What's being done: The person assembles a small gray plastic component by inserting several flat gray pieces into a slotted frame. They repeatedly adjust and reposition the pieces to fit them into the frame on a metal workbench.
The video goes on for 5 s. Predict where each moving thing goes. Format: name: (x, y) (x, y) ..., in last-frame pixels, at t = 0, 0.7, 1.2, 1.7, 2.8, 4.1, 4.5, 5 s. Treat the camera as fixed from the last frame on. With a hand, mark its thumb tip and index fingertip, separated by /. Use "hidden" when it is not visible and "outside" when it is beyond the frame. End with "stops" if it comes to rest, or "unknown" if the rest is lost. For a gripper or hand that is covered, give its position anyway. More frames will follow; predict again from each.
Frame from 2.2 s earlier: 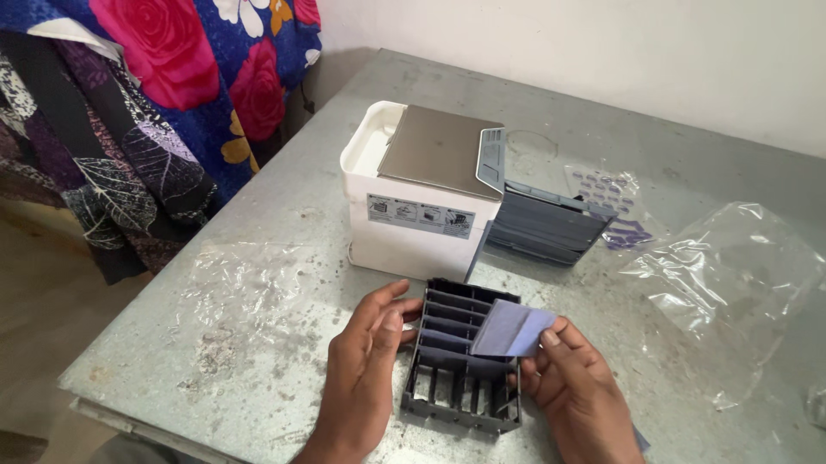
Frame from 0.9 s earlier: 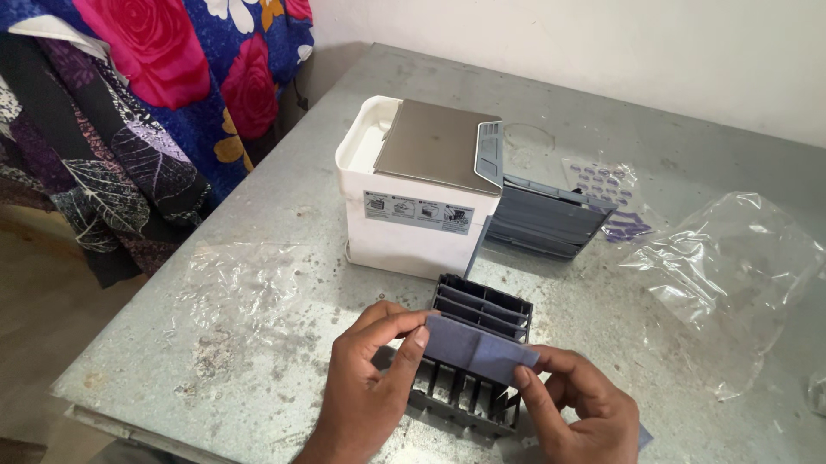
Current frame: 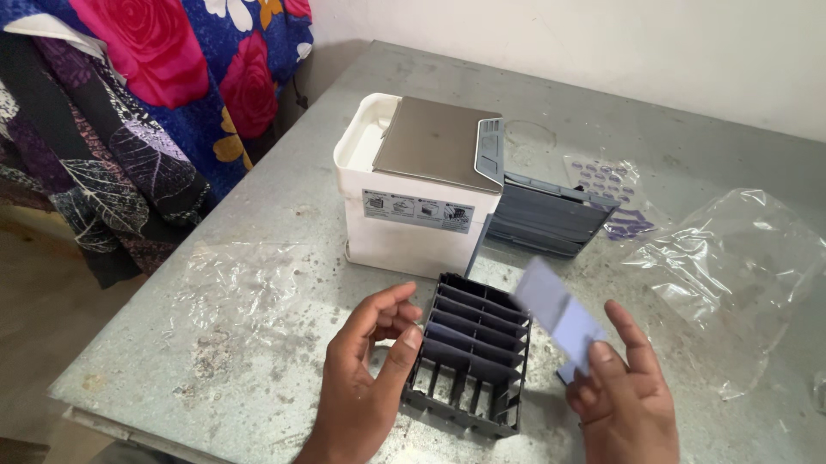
flat gray rectangular insert: (561, 316) (561, 311) (480, 356) (477, 358) (479, 358) (480, 350) stops
left hand: (417, 332)/(416, 294) (395, 317)/(414, 295) (423, 337)/(436, 332) (424, 346)/(435, 339) (417, 353)/(424, 343) (425, 348)/(429, 343) (430, 339)/(437, 347) (429, 339)/(435, 339)
right hand: (598, 345)/(607, 306) (595, 346)/(585, 322) (532, 380)/(538, 354) (531, 382)/(532, 362) (541, 380)/(538, 362) (533, 371)/(537, 350) (545, 363)/(543, 348) (541, 366)/(542, 343)

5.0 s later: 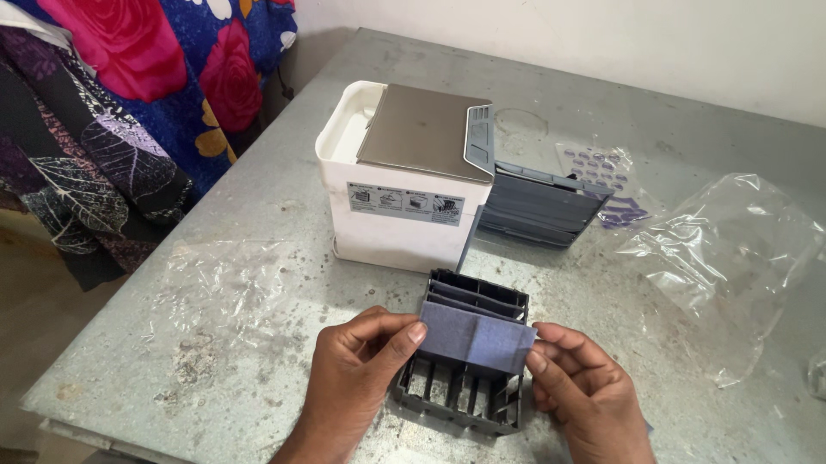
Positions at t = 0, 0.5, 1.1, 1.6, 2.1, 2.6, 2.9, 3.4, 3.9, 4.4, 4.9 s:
black slotted plastic frame: (465, 353) (465, 353) (465, 353) (465, 353) (465, 353) (465, 353) (465, 353) (465, 353) (465, 353) (478, 372) (476, 368)
flat gray rectangular insert: (475, 340) (474, 346) (477, 358) (476, 360) (477, 364) (474, 367) (474, 357) (477, 364) (475, 371) (464, 385) (462, 383)
left hand: (420, 335)/(427, 336) (418, 345)/(424, 343) (417, 356)/(423, 355) (421, 355)/(421, 350) (422, 359)/(419, 358) (415, 362)/(410, 312) (430, 365)/(431, 317) (420, 354)/(431, 328) (425, 369)/(388, 297) outside/(399, 315) outside/(446, 339)
right hand: (536, 359)/(537, 335) (529, 371)/(528, 344) (526, 383)/(522, 352) (545, 377)/(538, 349) (530, 392)/(535, 392) (543, 394)/(591, 344) (497, 418)/(538, 354) (506, 411)/(538, 354) (536, 397)/(559, 345) (508, 441)/(537, 397) (491, 435)/(500, 422)

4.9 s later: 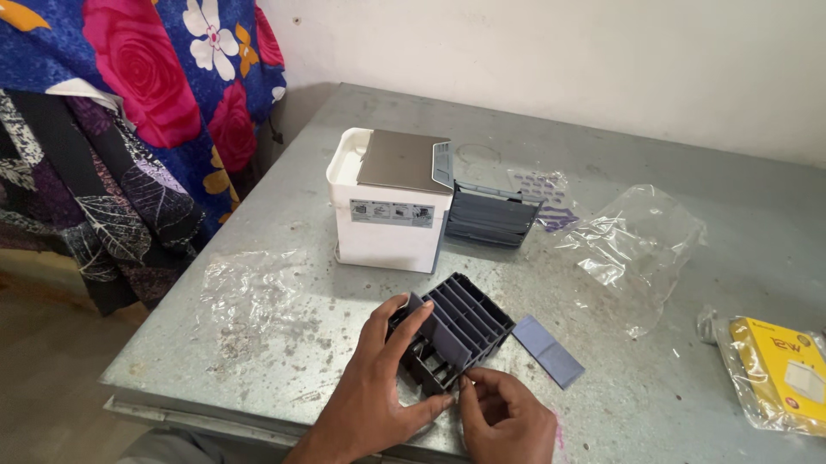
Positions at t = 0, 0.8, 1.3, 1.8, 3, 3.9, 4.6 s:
flat gray rectangular insert: (439, 331) (439, 333) (429, 302) (426, 302) (425, 302) (424, 303) (450, 325)
left hand: (449, 403)/(426, 302) (440, 404)/(431, 303) (422, 339)/(400, 266) (418, 337)/(404, 270) (421, 339)/(406, 271) (418, 340)/(404, 272) (439, 357)/(400, 278)
right hand: (465, 383)/(472, 374) (461, 386)/(467, 373) (470, 360)/(473, 348) (453, 346)/(448, 328) (456, 350)/(450, 334) (455, 352)/(462, 326) (458, 377)/(494, 334)

